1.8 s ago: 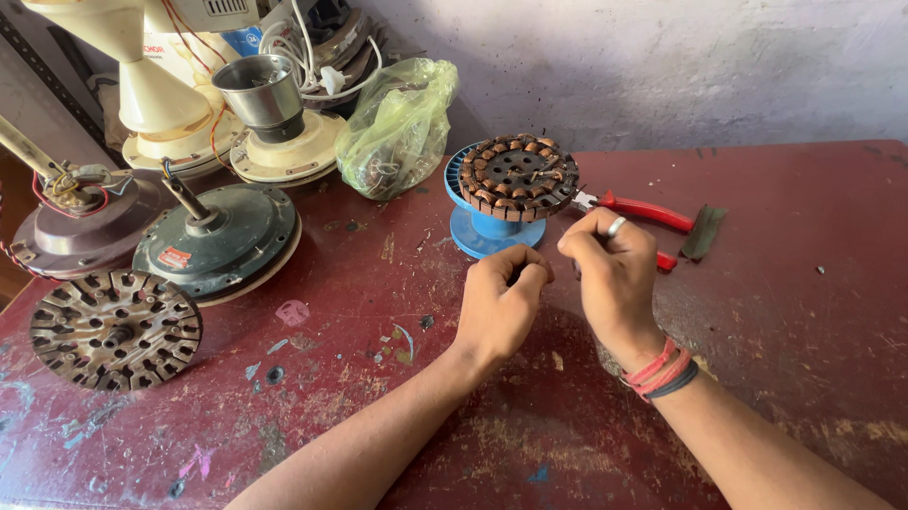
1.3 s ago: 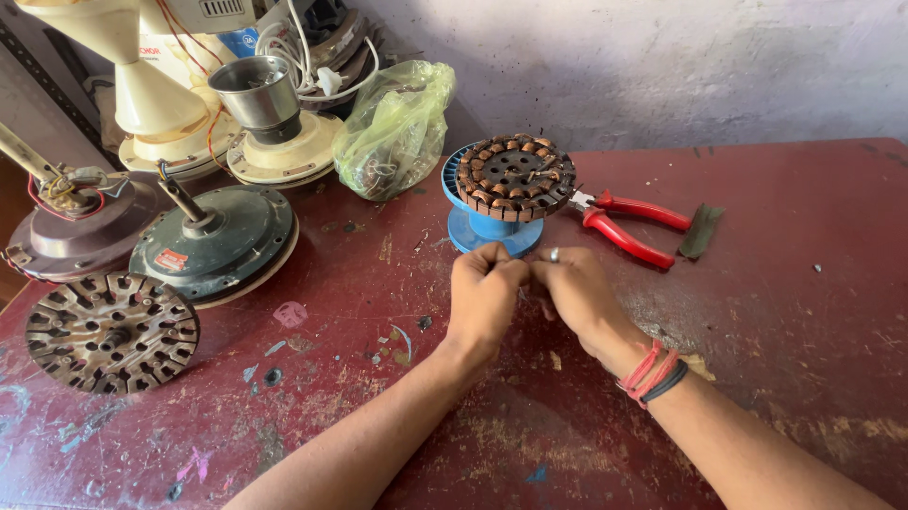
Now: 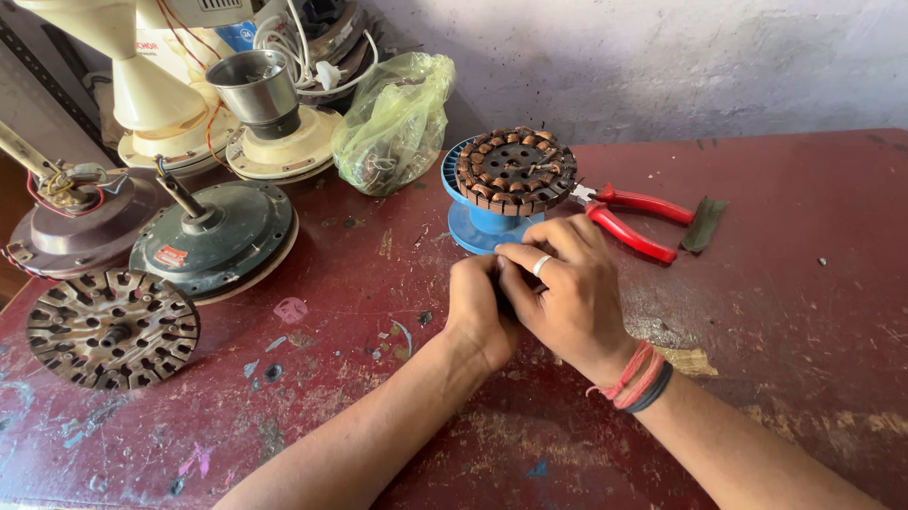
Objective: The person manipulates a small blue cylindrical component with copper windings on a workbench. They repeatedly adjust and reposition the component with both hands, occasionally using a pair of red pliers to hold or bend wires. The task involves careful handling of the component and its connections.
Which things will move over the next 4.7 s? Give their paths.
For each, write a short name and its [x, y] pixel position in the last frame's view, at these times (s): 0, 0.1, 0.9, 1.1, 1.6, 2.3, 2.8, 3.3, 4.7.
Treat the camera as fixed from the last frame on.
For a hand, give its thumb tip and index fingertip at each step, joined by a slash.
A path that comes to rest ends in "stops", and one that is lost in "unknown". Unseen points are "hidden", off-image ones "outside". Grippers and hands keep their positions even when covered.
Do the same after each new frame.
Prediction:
left hand: [501, 250]/[531, 246] [481, 234]/[537, 249] [478, 229]/[505, 244] [482, 219]/[505, 248] [449, 211]/[481, 241] [448, 220]/[467, 242] [487, 231]/[501, 228] [483, 220]/[500, 238] [483, 219]/[487, 256]
right hand: [508, 267]/[506, 250] [506, 269]/[502, 245] [489, 301]/[477, 286] [484, 309]/[481, 298] [489, 297]/[466, 282] [483, 314]/[466, 279] [495, 291]/[494, 283] [494, 293]/[482, 289] [503, 286]/[487, 274]

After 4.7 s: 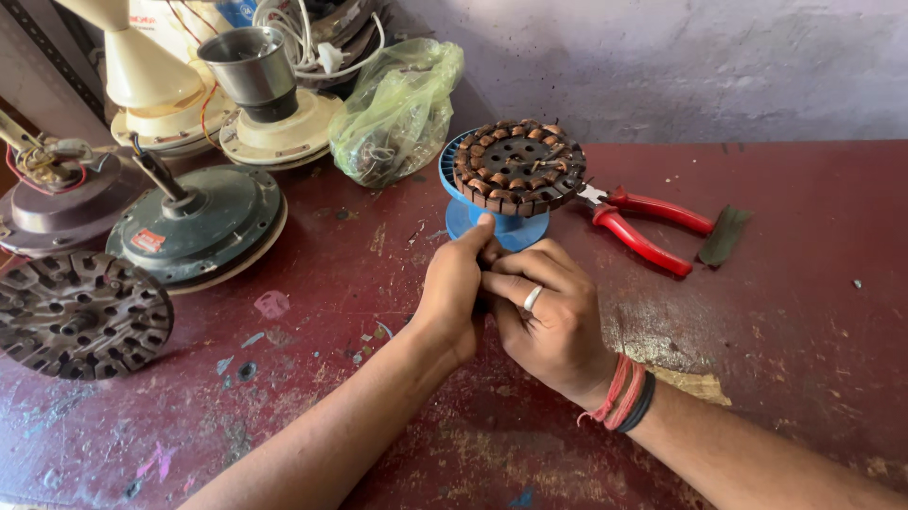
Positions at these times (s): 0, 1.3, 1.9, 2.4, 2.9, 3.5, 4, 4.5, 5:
small thin wire piece: hidden hidden hidden hidden hidden [534, 251] [528, 246] [507, 253] [515, 257]
left hand: [485, 217]/[487, 257] [484, 222]/[499, 265] [476, 224]/[493, 255] [488, 213]/[499, 270] [528, 240]/[539, 279] [525, 247]/[518, 271] [514, 226]/[537, 249] [526, 245]/[537, 248] [502, 223]/[526, 235]
right hand: [501, 290]/[484, 276] [488, 303]/[489, 298] [496, 287]/[475, 265] [536, 250]/[537, 246] [541, 227]/[526, 234] [544, 229]/[543, 241] [545, 237]/[542, 253] [569, 230]/[559, 224] [537, 254]/[519, 256]

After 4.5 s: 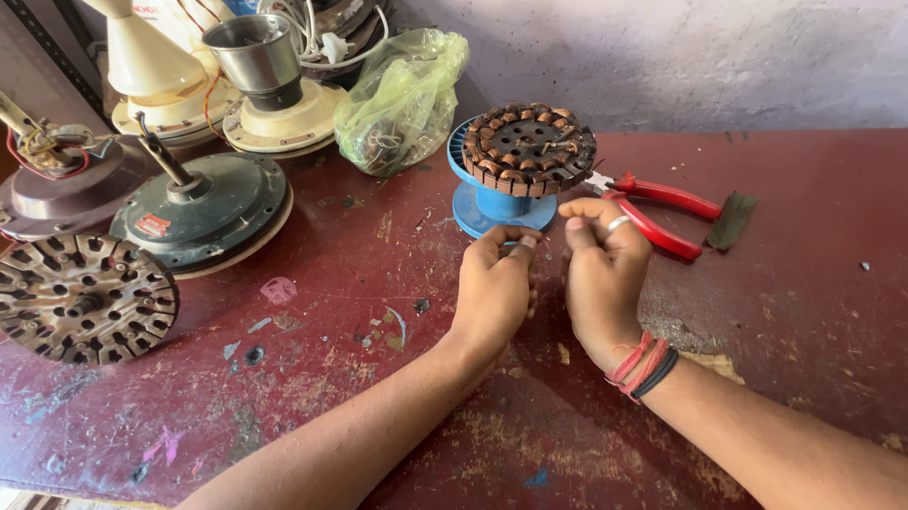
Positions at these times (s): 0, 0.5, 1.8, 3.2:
left hand: [531, 235]/[542, 239] [507, 213]/[531, 226] [564, 253]/[567, 249] [560, 248]/[564, 263]
right hand: [574, 221]/[564, 215] [543, 244]/[525, 246] [583, 207]/[576, 197] [565, 220]/[559, 210]

